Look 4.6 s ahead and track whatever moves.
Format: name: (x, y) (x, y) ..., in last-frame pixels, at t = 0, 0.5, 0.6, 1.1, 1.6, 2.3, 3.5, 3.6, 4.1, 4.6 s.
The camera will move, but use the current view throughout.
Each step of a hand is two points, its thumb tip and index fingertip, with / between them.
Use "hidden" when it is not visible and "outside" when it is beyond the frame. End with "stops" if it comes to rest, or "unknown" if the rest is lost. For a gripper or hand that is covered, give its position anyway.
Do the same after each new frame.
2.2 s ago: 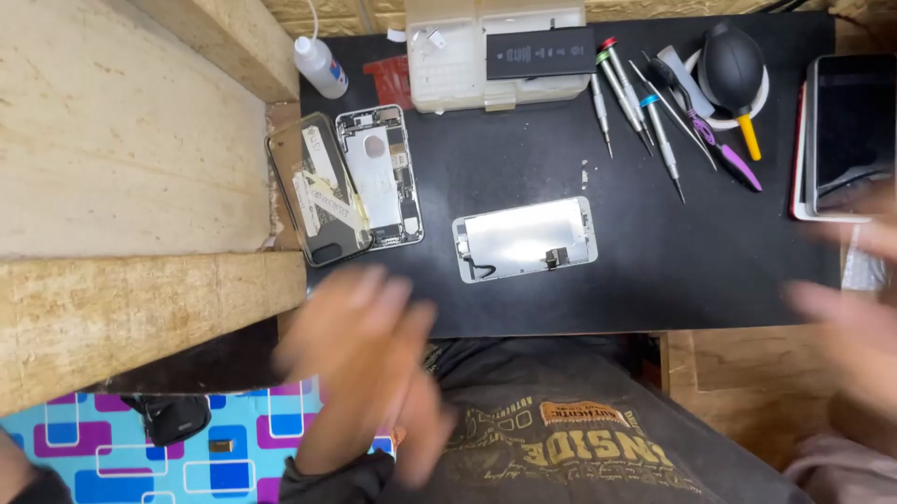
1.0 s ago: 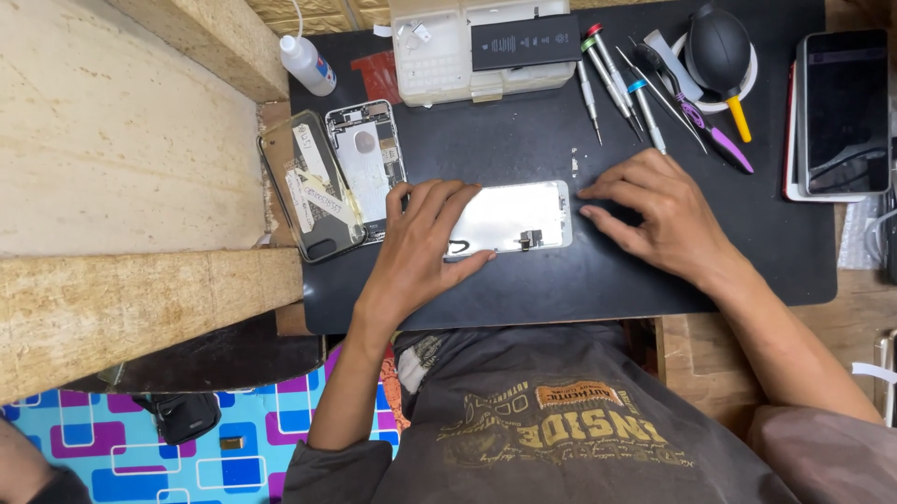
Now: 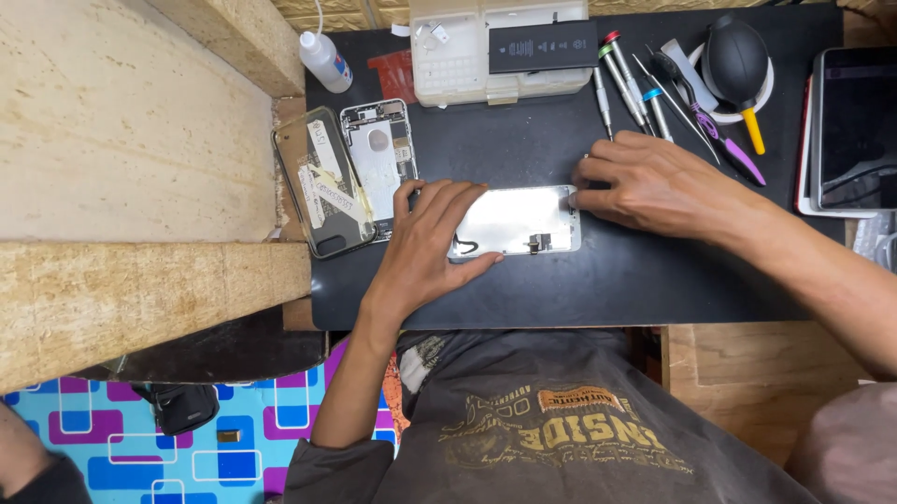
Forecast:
left hand: (499, 256)/(488, 189) (498, 260)/(486, 190) (498, 260)/(487, 192) (497, 262)/(486, 194) (499, 260)/(488, 194) (501, 262)/(488, 194) (508, 256)/(494, 194) (509, 255)/(496, 194) (508, 260)/(503, 190) (525, 262)/(516, 200)
right hand: (581, 204)/(589, 200) (576, 210)/(587, 206) (580, 207)/(581, 206) (584, 200)/(559, 211) (586, 198)/(556, 210) (594, 196)/(580, 203) (638, 207)/(638, 191) (650, 211)/(651, 196) (708, 189)/(712, 177) (693, 184)/(697, 178)

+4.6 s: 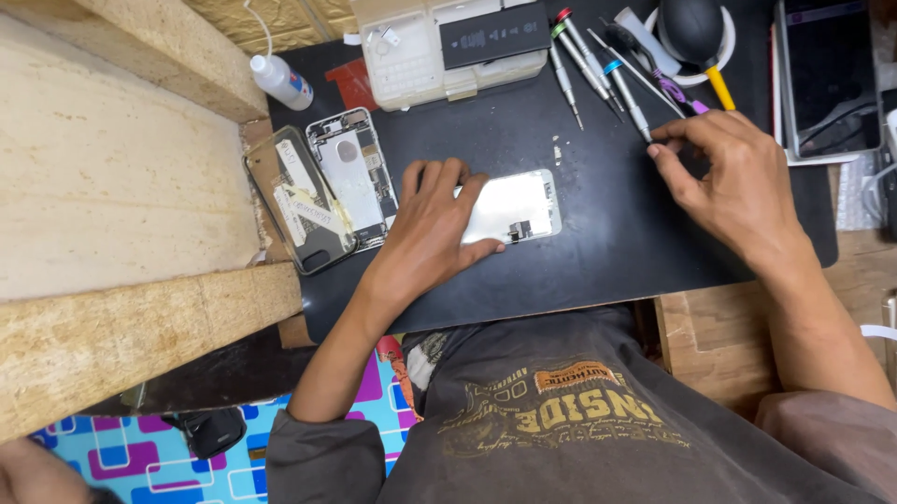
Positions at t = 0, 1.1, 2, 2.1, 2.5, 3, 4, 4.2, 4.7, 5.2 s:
left hand: (502, 247)/(483, 187) (494, 248)/(482, 181) (497, 248)/(483, 180) (497, 248)/(483, 179) (496, 249)/(482, 180) (496, 249)/(482, 180) (545, 229)/(547, 188) (548, 230)/(549, 188) (540, 235)/(538, 189) (535, 236)/(537, 189)
right hand: (657, 146)/(660, 140) (553, 195)/(551, 190) (552, 193)/(548, 182) (550, 193)/(548, 182) (552, 193)/(552, 179) (552, 194)/(547, 181) (585, 179)/(573, 169) (582, 180)/(570, 170) (558, 183)/(556, 174) (552, 183)/(554, 180)

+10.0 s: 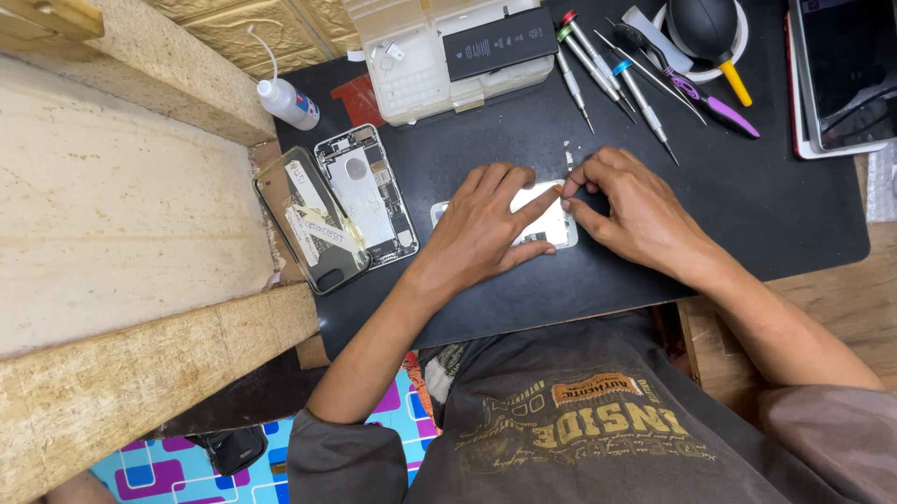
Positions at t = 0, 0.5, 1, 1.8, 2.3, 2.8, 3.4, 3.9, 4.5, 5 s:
left hand: (554, 248)/(553, 197) (554, 248)/(555, 195) (554, 247)/(555, 191) (553, 249)/(554, 190) (553, 249)/(552, 189) (550, 255)/(552, 187) (547, 252)/(538, 184) (549, 253)/(538, 185) (553, 260)/(547, 184) (560, 259)/(552, 185)
right hand: (573, 209)/(569, 197) (573, 210)/(571, 199) (576, 210)/(570, 194) (575, 215)/(569, 194) (583, 210)/(578, 189) (585, 231)/(582, 206) (578, 239)/(577, 210) (577, 238)/(577, 208) (581, 235)/(576, 210) (609, 233)/(586, 216)

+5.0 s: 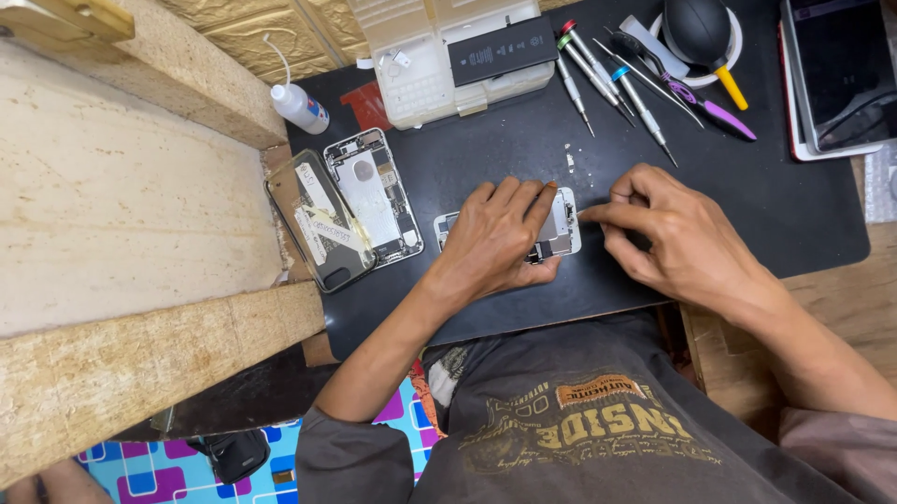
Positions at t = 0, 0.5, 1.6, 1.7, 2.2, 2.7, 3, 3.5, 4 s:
left hand: (560, 258)/(552, 184) (559, 254)/(548, 183) (561, 253)/(550, 183) (566, 251)/(549, 182) (564, 247)/(549, 174) (563, 246)/(547, 177) (564, 247)/(546, 176) (567, 248)/(548, 178) (561, 241)/(534, 164)
right hand: (607, 230)/(585, 214) (604, 226)/(576, 218) (614, 220)/(589, 210) (629, 214)/(599, 205) (611, 212)/(585, 205) (595, 209)/(581, 206) (608, 212)/(596, 203) (692, 175)/(658, 167) (585, 204)/(593, 204)

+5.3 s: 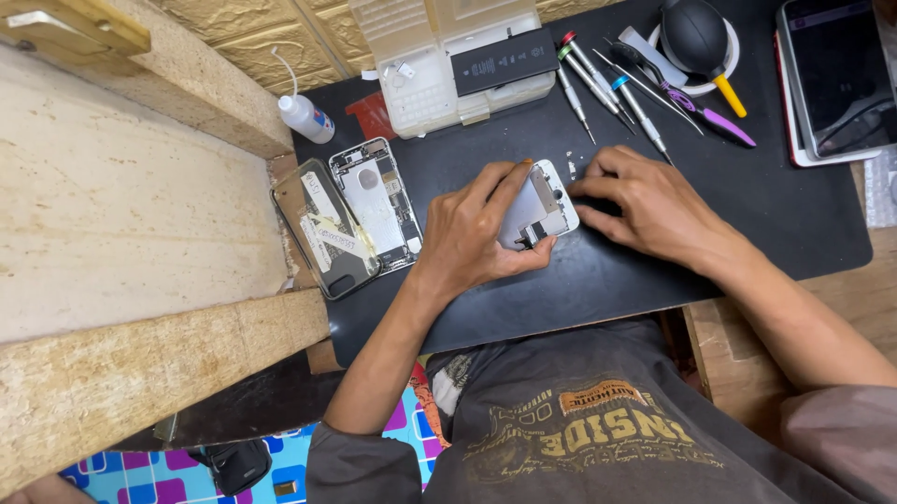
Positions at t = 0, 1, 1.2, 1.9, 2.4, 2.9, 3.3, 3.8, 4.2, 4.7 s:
white phone screen assembly with metal back: (506, 220) (503, 237) (503, 239) (518, 236) (491, 227) stops
silver screwdriver with blue cap: (645, 123) (645, 123) (645, 123) (693, 169) (626, 229) (603, 226) (593, 225) (533, 263) (541, 266) (564, 261)
left hand: (559, 241)/(530, 166) (553, 259)/(541, 195) (544, 270)/(534, 186) (578, 299)/(528, 208) (504, 291)/(448, 220) (512, 271)/(465, 225) (508, 273)/(477, 233) (491, 285)/(474, 232) stops
right hand: (577, 212)/(577, 199) (696, 160)/(694, 147) (679, 142)/(682, 136) (670, 186)/(674, 171) (627, 240)/(611, 221) (591, 234)/(587, 223) (570, 251)/(571, 225) (527, 273)/(523, 251) (534, 275)/(529, 255) (572, 260)/(539, 251)

